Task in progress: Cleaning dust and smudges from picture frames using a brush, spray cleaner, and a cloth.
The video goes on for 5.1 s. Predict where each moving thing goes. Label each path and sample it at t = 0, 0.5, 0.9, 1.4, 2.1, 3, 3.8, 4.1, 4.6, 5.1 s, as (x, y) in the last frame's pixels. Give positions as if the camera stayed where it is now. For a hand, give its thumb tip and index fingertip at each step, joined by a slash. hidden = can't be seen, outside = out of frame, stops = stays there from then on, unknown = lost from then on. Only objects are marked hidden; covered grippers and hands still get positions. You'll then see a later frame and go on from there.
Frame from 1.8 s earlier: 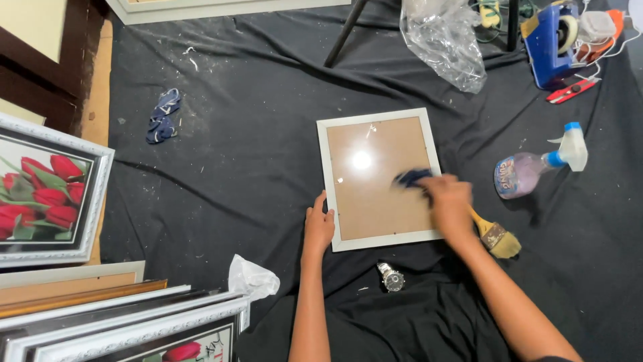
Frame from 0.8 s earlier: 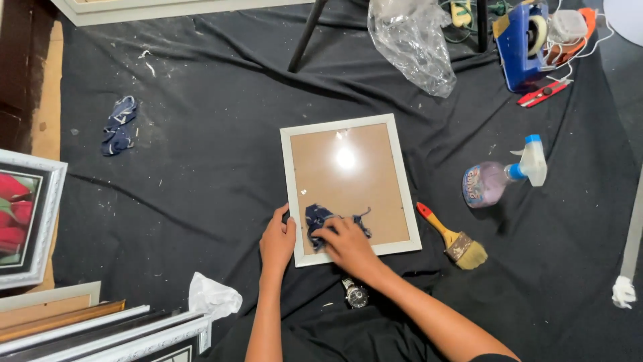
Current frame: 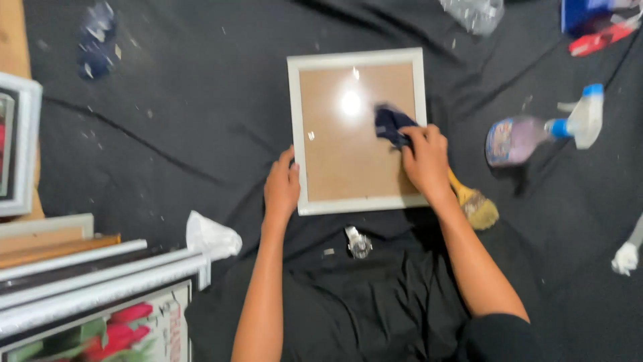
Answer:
dark blue cleaning cloth: (394, 126) (370, 135) (342, 166) (330, 187) (385, 119) (311, 167) (417, 98) (308, 167) (338, 135) (316, 159)
right hand: (404, 150)/(399, 133) (390, 155)/(379, 139) (372, 175)/(356, 163) (354, 202)/(336, 196) (401, 137)/(389, 125) (329, 186)/(313, 182) (423, 127)/(421, 111) (325, 185)/(307, 179) (349, 156)/(332, 146) (332, 177)/(315, 172)

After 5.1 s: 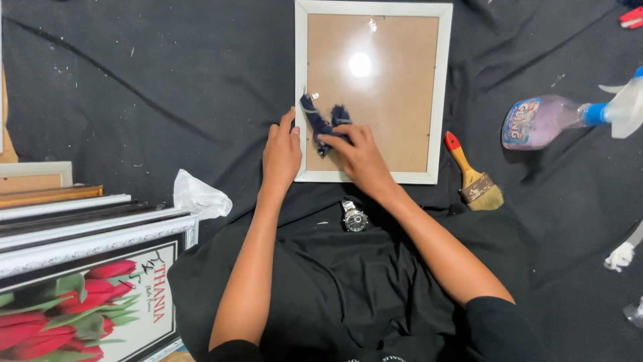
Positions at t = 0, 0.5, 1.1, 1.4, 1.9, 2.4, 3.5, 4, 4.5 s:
dark blue cleaning cloth: (323, 125) (323, 128) (314, 122) (406, 71) (442, 68) (436, 61) outside (306, 40) (431, 135)
right hand: (340, 147)/(321, 140) (337, 152)/(316, 144) (340, 144)/(320, 139) (404, 106)/(389, 97) (455, 101)/(444, 82) (449, 96)/(440, 77) (439, 22)/outside (322, 71)/(304, 57) (441, 174)/(428, 154)

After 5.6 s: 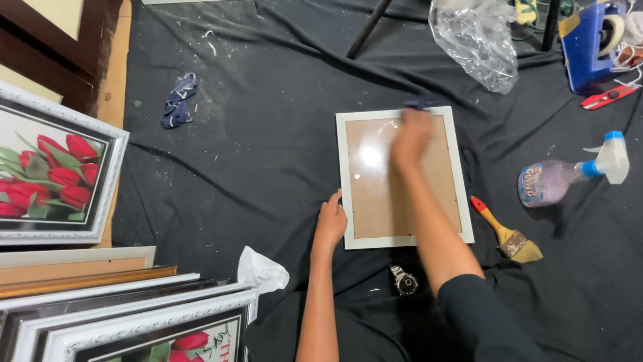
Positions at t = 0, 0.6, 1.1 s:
dark blue cleaning cloth: (418, 106) (460, 176) (495, 168)
left hand: (336, 209)/(339, 191) (338, 198)/(338, 196) (354, 197)/(340, 194)
right hand: (406, 117)/(401, 113) (475, 194)/(470, 176) (445, 184)/(461, 173)

